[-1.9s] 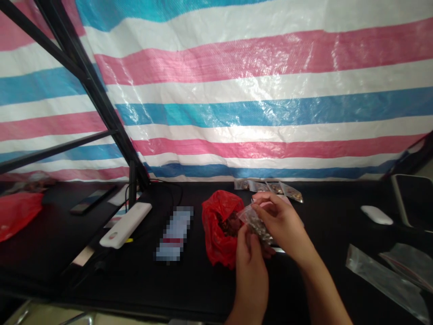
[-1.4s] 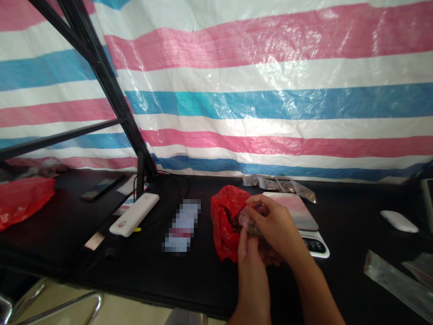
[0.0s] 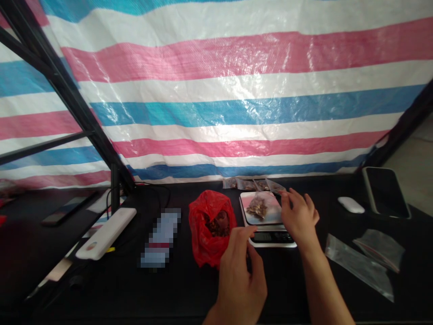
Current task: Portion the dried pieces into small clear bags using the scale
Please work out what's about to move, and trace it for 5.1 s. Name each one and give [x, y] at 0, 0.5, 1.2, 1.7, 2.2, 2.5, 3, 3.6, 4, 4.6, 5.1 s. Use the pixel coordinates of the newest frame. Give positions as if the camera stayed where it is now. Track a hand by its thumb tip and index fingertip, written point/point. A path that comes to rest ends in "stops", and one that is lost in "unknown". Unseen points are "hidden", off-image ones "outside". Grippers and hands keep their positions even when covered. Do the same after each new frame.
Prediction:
small clear zip bag: [261, 208] [261, 206] [233, 221] [222, 230] [230, 231] [229, 230] [232, 226] [261, 206] stops
left hand: [250, 246]/[261, 231] [248, 245]/[261, 232] [240, 222]/[238, 217] [230, 229]/[232, 222] [240, 232]/[236, 221] [235, 233]/[236, 224] [241, 236]/[226, 212] [241, 243]/[242, 216] [252, 253]/[266, 238] [310, 320]/outside [304, 314]/outside
right hand: [283, 194]/[278, 191] [272, 197]/[271, 195] [232, 203]/[231, 193] [220, 210]/[218, 203] [223, 211]/[222, 204] [221, 213]/[219, 207] [234, 209]/[233, 204] [276, 199]/[276, 198] [288, 199]/[284, 197] [282, 201]/[277, 199] [275, 200]/[274, 201]

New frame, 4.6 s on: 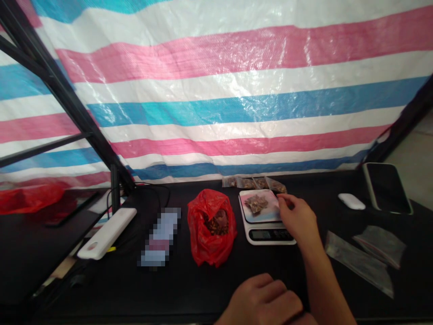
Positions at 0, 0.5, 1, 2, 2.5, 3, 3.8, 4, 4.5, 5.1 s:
small clear zip bag: [260, 204] [259, 203] [235, 221] [226, 221] [226, 224] [226, 224] [242, 203] [258, 200] stops
left hand: [307, 317]/outside [301, 311]/[297, 323] [228, 227]/[220, 212] [230, 221]/[229, 216] [231, 226]/[230, 217] [229, 227]/[230, 216] [234, 233]/[223, 207] [235, 235]/[229, 210] [246, 247]/[258, 237] [242, 250]/[254, 259]
right hand: [281, 198]/[276, 196] [274, 198]/[273, 198] [236, 203]/[235, 194] [223, 202]/[226, 197] [222, 207]/[222, 202] [221, 206]/[222, 201] [250, 195]/[251, 192] [269, 197]/[270, 194] [289, 200]/[282, 194] [282, 192]/[279, 189]

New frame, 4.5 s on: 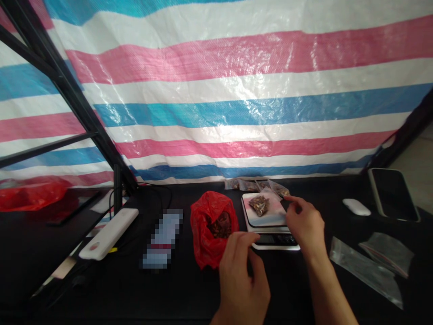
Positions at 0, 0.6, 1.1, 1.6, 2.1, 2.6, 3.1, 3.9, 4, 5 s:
small clear zip bag: [262, 204] [262, 204] [255, 201] [202, 226] [200, 230] [209, 229] [208, 228] [197, 222] [201, 221] [261, 201]
left hand: [251, 251]/[263, 242] [246, 255]/[259, 264] [247, 241]/[245, 224] [214, 218]/[207, 210] [214, 217]/[213, 221] [220, 222]/[221, 221] [217, 223]/[218, 220] [205, 216]/[199, 209] [207, 219]/[200, 207] [221, 225]/[219, 206]
right hand: [293, 204]/[285, 198] [287, 196]/[283, 193] [265, 199]/[261, 197] [225, 217]/[222, 209] [226, 219]/[221, 207] [219, 217]/[202, 210] [218, 219]/[202, 207] [219, 221]/[213, 200] [216, 221]/[207, 204] [276, 198]/[272, 211]

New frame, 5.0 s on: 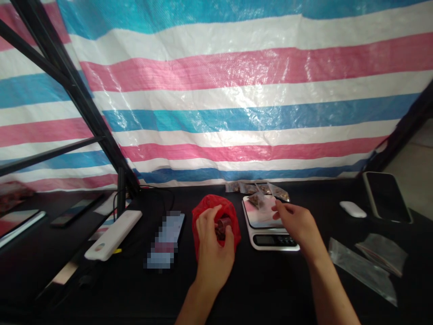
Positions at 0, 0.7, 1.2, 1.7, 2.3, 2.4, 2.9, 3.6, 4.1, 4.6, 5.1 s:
small clear zip bag: [261, 203] [264, 204] [262, 202] [227, 233] [223, 233] [222, 233] [226, 231] [266, 214] [265, 212] stops
left hand: [223, 225]/[222, 208] [209, 222]/[211, 212] [217, 222]/[219, 214] [245, 225]/[239, 223] [237, 231]/[241, 230] [235, 232]/[240, 230] [236, 235]/[229, 216] [235, 232]/[240, 223] [242, 236]/[254, 236] [233, 240]/[246, 244] [229, 234]/[241, 239]
right hand: [275, 200]/[272, 213] [280, 206]/[271, 196] [269, 201]/[266, 195] [229, 216]/[228, 200] [221, 221]/[218, 207] [221, 221]/[217, 208] [228, 221]/[227, 216] [280, 204]/[279, 205] [278, 203]/[278, 206] [285, 200]/[283, 199] [275, 199]/[274, 200]

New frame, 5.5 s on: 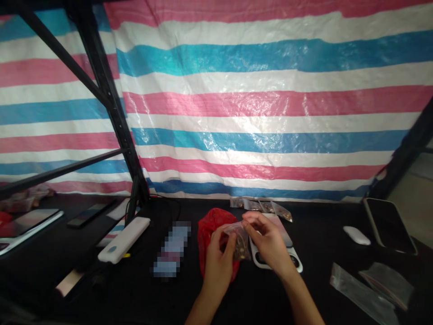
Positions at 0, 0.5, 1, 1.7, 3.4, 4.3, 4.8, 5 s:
small clear zip bag: [239, 240] [221, 237] [210, 241] [224, 252] [285, 212] [294, 216] stops
small clear zip bag: [388, 283] [388, 283] [388, 283] [388, 283] [388, 283] [366, 252] [237, 268] [237, 264]
left hand: [234, 232]/[233, 227] [216, 228]/[221, 228] [205, 233]/[209, 234] [219, 242]/[221, 248] [213, 238]/[221, 243] [264, 274]/[275, 274] [249, 267]/[231, 235] [241, 265]/[235, 237]
right hand: [243, 220]/[243, 218] [220, 224]/[221, 215] [208, 231]/[212, 218] [223, 239]/[227, 228] [283, 210]/[281, 208] [356, 247]/[351, 239] [238, 261]/[232, 266] [237, 251]/[228, 248]

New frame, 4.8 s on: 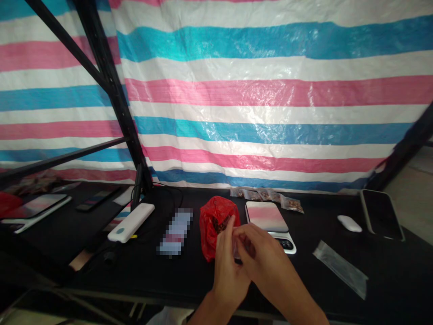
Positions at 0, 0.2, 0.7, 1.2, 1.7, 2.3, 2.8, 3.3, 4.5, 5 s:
small clear zip bag: [237, 248] [230, 243] [201, 234] [207, 227] [202, 225] [202, 222] [205, 224] [200, 226] [202, 224] [205, 223]
left hand: [248, 247]/[232, 218] [241, 245]/[236, 220] [206, 236]/[206, 234] [215, 237]/[213, 228] [212, 231]/[210, 222] [217, 223]/[212, 219] [212, 223]/[213, 221] [211, 224]/[213, 219] [213, 228]/[208, 225] [213, 223]/[212, 225]
right hand: [238, 240]/[232, 245] [237, 232]/[229, 229] [230, 220]/[229, 218] [240, 232]/[228, 226] [229, 229]/[217, 223] [228, 222]/[221, 213] [218, 224]/[211, 214] [219, 227]/[197, 215] [232, 227]/[218, 219] [226, 222]/[219, 213]

